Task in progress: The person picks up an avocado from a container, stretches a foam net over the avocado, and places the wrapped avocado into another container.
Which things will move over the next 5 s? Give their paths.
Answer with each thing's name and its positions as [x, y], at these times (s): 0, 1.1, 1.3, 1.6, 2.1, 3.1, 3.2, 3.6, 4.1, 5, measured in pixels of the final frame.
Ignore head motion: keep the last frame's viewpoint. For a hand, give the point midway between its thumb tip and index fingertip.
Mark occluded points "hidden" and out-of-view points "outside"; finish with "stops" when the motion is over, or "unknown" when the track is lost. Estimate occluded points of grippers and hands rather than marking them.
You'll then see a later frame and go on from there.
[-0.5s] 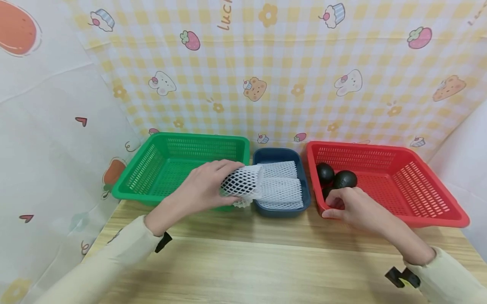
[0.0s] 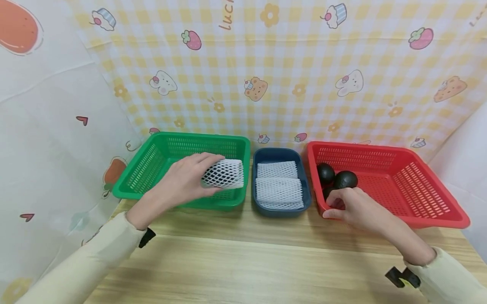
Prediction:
avocado wrapped in white foam net: [223, 174] [220, 185] [219, 186] [210, 191] stops
left hand: [219, 175] [215, 186] [215, 186] [214, 184] [235, 187] [275, 213] stops
right hand: [322, 215] [322, 214] [322, 215] [322, 215] [322, 215] [322, 215] [321, 215] [321, 215] [333, 210] [343, 198]

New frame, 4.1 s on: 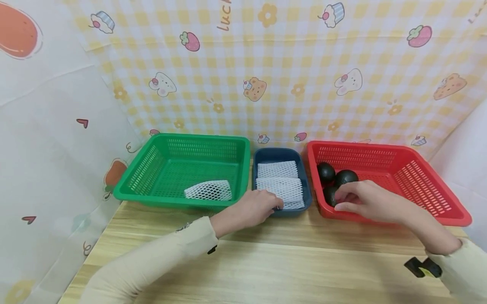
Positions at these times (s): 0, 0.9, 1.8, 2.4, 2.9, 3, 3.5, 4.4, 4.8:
dark avocado: [331, 197] [331, 197] [335, 198] [336, 198] [341, 197] [342, 195] [346, 184] [324, 194] [310, 209]
right hand: [334, 209] [344, 197] [329, 206] [330, 207] [336, 204] [338, 202] [342, 191] [319, 199] [305, 211]

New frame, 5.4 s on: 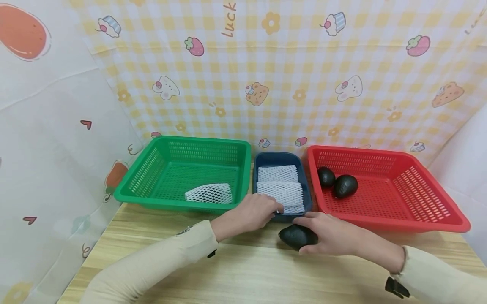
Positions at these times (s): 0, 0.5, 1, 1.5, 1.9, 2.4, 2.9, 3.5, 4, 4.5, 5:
white foam net sleeve: [281, 193] [281, 193] [281, 193] [289, 196] [289, 198] [290, 198] [292, 198] [288, 196] [287, 192] [289, 191] [288, 184]
left hand: [276, 216] [277, 216] [285, 200] [281, 194] [278, 192] [279, 193] [280, 192] [276, 192] [277, 190] [276, 193] [265, 180]
right hand: [294, 241] [294, 246] [294, 246] [295, 246] [294, 246] [294, 246] [293, 245] [292, 238] [304, 194] [305, 186] [309, 178]

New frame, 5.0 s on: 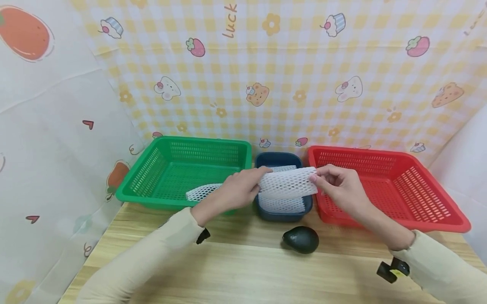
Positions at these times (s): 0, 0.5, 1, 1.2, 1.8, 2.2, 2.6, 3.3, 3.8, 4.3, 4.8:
white foam net sleeve: [288, 183] [288, 182] [286, 178] [283, 179] [273, 182] [269, 196] [269, 195] [273, 190] [271, 193] stops
left hand: [265, 180] [266, 183] [264, 183] [260, 183] [245, 164] [247, 166] [247, 172] [248, 175] [247, 180] stops
right hand: [309, 178] [311, 172] [313, 172] [311, 174] [301, 206] [293, 232] [297, 226] [296, 240] [298, 244] [298, 244] [303, 237]

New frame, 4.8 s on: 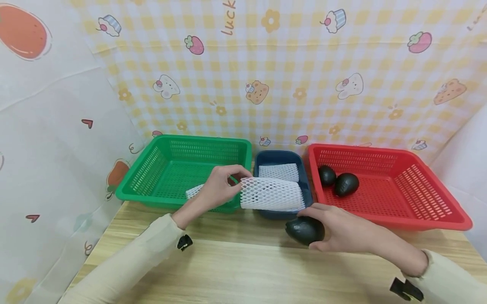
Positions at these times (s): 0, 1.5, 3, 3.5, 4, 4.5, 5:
dark avocado: [305, 230] [324, 190] [308, 194] [309, 195] [308, 198] [304, 199] [303, 200]
white foam net sleeve: [272, 194] [270, 192] [275, 194] [276, 195] [280, 199] [285, 201] [287, 201]
left hand: [245, 181] [243, 181] [249, 183] [249, 175] [276, 198] [287, 203] [290, 202]
right hand: [302, 236] [319, 195] [298, 197] [299, 198] [298, 201] stops

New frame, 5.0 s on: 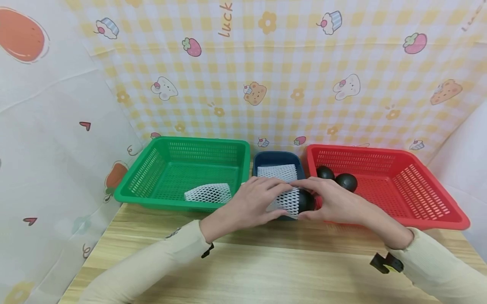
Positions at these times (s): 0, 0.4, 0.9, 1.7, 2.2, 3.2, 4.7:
dark avocado: [301, 201] [298, 202] [296, 201] [291, 199] [289, 198] [285, 199] [280, 199]

